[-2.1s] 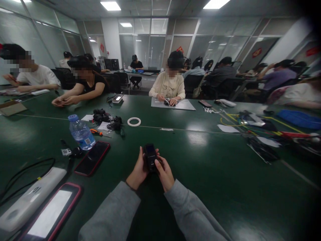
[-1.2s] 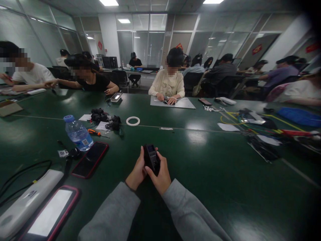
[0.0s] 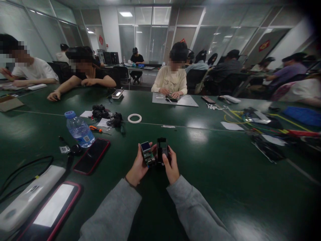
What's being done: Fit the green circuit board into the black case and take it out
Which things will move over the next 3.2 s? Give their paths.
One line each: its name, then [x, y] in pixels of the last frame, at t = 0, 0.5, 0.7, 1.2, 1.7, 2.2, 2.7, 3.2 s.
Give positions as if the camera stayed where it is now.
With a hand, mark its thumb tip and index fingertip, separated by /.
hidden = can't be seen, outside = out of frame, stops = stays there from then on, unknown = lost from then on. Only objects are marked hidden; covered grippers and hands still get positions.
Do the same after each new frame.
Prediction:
green circuit board with small screen: [147, 153] [149, 155] [148, 154] [147, 154] [147, 154] [148, 152] [151, 149] [163, 152]
black plastic case: [162, 152] [166, 153] [189, 152] [227, 166] [309, 195] stops
left hand: [141, 144]/[152, 144] [142, 144]/[153, 144] [141, 144]/[152, 144] [141, 144]/[151, 144] [140, 144]/[151, 144] [141, 145]/[152, 144] [141, 144]/[153, 143] [150, 148]/[159, 144]
right hand: [164, 155]/[168, 146] [164, 157]/[170, 149] [189, 156]/[195, 153] unknown

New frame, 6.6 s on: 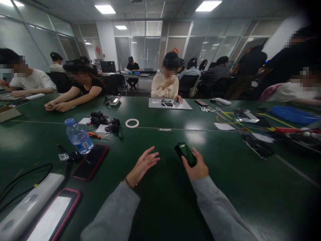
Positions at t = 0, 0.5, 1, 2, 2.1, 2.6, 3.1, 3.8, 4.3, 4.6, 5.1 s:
green circuit board with small screen: [188, 154] [153, 157] [153, 157] [149, 157] [149, 158] [150, 160] [151, 157] [147, 156] [145, 155] stops
black plastic case: [186, 155] [151, 158] [151, 158] [150, 158] [150, 158] [151, 160] [153, 157] [150, 158] [150, 158] [155, 152] [157, 152]
left hand: [153, 156]/[153, 148] [153, 155]/[148, 145] [153, 154]/[147, 144] [147, 150]/[147, 145] [147, 150]/[147, 146] [148, 151]/[149, 147] [149, 151]/[149, 146] [142, 149]/[154, 150] [140, 148]/[155, 149] [136, 146]/[147, 145] [137, 146]/[148, 145]
right hand: [185, 157]/[196, 148] [152, 164]/[156, 151] [166, 152]/[166, 148] [156, 158]/[156, 156] [155, 159]/[154, 156] [155, 160]/[152, 156] [155, 160]/[156, 152] [148, 165]/[156, 150] [150, 166]/[156, 152] [159, 157]/[161, 146] [155, 160]/[160, 145]

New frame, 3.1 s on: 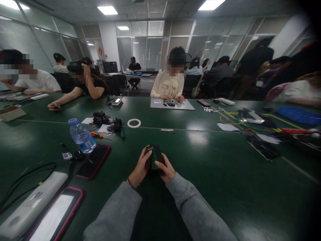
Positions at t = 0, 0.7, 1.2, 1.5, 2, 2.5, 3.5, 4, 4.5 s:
green circuit board with small screen: [152, 158] [149, 156] [147, 155] stops
black plastic case: [155, 157] [153, 159] [152, 158] [158, 153] [159, 152] [163, 154] [193, 155] [223, 164] [278, 180]
left hand: [151, 151]/[151, 146] [144, 149]/[156, 151] [142, 149]/[157, 150] [138, 147]/[149, 146] [139, 146]/[150, 146] [139, 146]/[149, 146] [136, 147]/[146, 146] [137, 147]/[148, 146] [138, 146]/[149, 146]
right hand: [157, 161]/[158, 153] [150, 166]/[158, 151] [152, 166]/[158, 153] [161, 158]/[163, 147] [157, 160]/[162, 145] [166, 154]/[166, 150] [193, 161]/[202, 154] unknown

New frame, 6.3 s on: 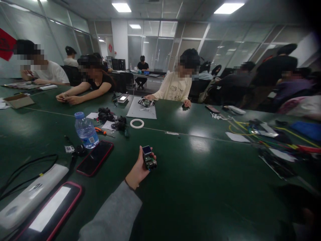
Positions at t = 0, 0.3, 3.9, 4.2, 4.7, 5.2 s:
green circuit board with small screen: [149, 157] [150, 157] [234, 172] [165, 157] [159, 157] [159, 158]
black plastic case: hidden [302, 200] [232, 175] [166, 160] [160, 159] [159, 160]
left hand: [142, 146]/[151, 148] [143, 146]/[152, 148] [150, 149]/[155, 147] [156, 155]/[154, 147] [159, 159]/[154, 147] [160, 160]/[154, 146]

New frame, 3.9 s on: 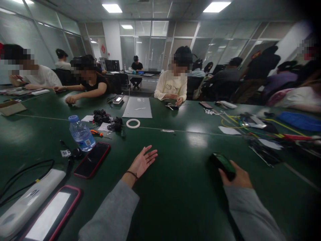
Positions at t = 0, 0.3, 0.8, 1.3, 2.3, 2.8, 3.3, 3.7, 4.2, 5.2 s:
green circuit board with small screen: [225, 163] [160, 154] [155, 155] [154, 155] hidden hidden hidden hidden hidden hidden
black plastic case: [223, 166] [160, 157] [155, 156] [154, 157] [159, 154] stops
left hand: [145, 147]/[151, 146] [152, 153]/[150, 145] [155, 156]/[150, 146] stops
right hand: [209, 165]/[218, 157] [161, 162]/[167, 152] [153, 163]/[166, 151] [153, 164]/[159, 154] [166, 154]/[158, 155] [164, 155]/[159, 155] [162, 158]/[160, 159] [162, 159]/[160, 159] [161, 159]/[160, 159] [159, 158]/[160, 159]

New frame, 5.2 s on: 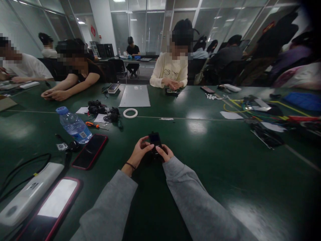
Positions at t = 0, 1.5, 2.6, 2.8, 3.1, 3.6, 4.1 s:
black plastic case: [155, 145] [155, 146] [150, 149] [154, 149] [160, 142] [153, 148] [154, 149]
left hand: [152, 145]/[149, 137] [152, 144]/[151, 139] [143, 138]/[150, 136] [147, 139]/[151, 136] [147, 139]/[155, 137] [147, 139]/[155, 140] [148, 140]/[155, 141]
right hand: [157, 147]/[158, 148] [153, 149]/[157, 147] [156, 145]/[148, 145] [160, 143]/[147, 147] [159, 145]/[162, 136] [152, 154]/[157, 140] [152, 155]/[156, 143]

